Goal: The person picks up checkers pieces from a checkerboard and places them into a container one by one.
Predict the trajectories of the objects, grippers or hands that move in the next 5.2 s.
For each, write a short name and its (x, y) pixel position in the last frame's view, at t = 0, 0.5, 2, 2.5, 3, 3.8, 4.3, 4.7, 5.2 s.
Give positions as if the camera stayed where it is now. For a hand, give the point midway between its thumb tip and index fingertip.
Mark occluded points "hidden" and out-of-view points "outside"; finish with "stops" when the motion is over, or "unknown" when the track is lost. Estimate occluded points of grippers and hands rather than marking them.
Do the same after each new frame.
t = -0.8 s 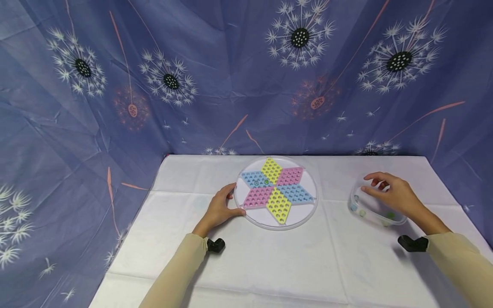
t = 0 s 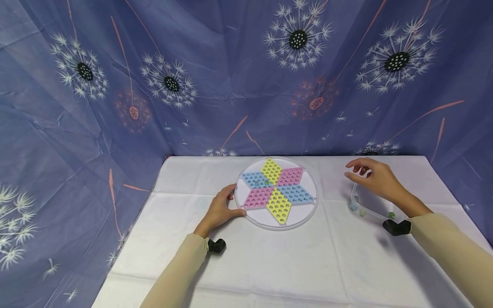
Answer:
green glass marble: (266, 183) (266, 183) (266, 183) (267, 182) (267, 182) (265, 172) (269, 172) (282, 171) (312, 170)
right hand: (351, 172) (326, 164) (268, 179) (270, 184) (270, 184) (268, 175) (272, 174) (287, 172) (317, 173)

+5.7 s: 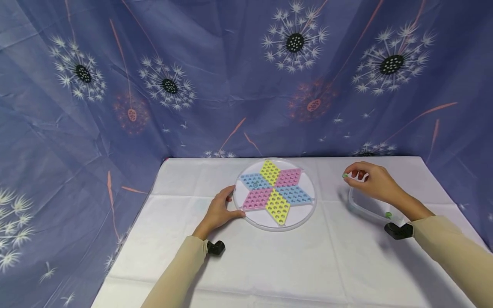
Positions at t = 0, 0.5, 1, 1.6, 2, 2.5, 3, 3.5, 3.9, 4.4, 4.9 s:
green glass marble: (344, 175) (363, 182) (362, 187) (358, 191) (354, 198) (354, 198) (354, 198) hidden hidden hidden hidden
right hand: (350, 179) (369, 184) (368, 189) (365, 193) (362, 191) (363, 189) (353, 181) (328, 175) (308, 172) (284, 173) (265, 178)

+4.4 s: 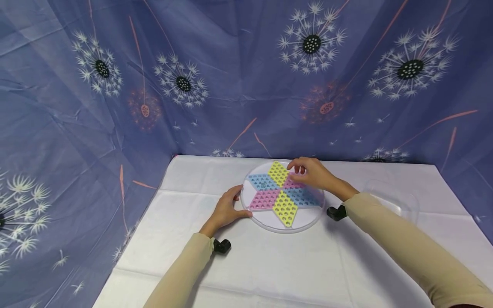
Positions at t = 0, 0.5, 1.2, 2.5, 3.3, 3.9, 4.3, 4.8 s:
pale blue glass marble: (263, 186) (263, 186) (263, 185) (263, 183) (266, 180) (287, 179) (306, 178) (327, 179)
right hand: (293, 175) (274, 179) (267, 186) (267, 185) (270, 182) (290, 181) (310, 180) (331, 181)

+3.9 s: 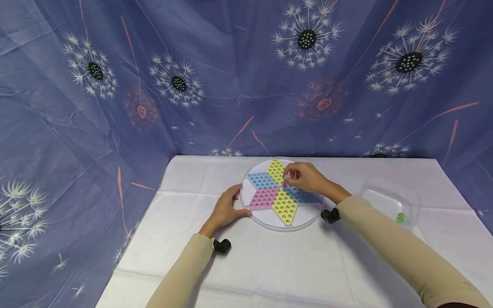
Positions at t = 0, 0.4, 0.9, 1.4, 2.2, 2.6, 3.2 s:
pale blue glass marble: (285, 177) (305, 176) (326, 176) (353, 180) (380, 188) (377, 190) (376, 194)
right hand: (289, 179) (309, 178) (329, 178) (357, 183) (385, 191) (383, 193) (382, 197)

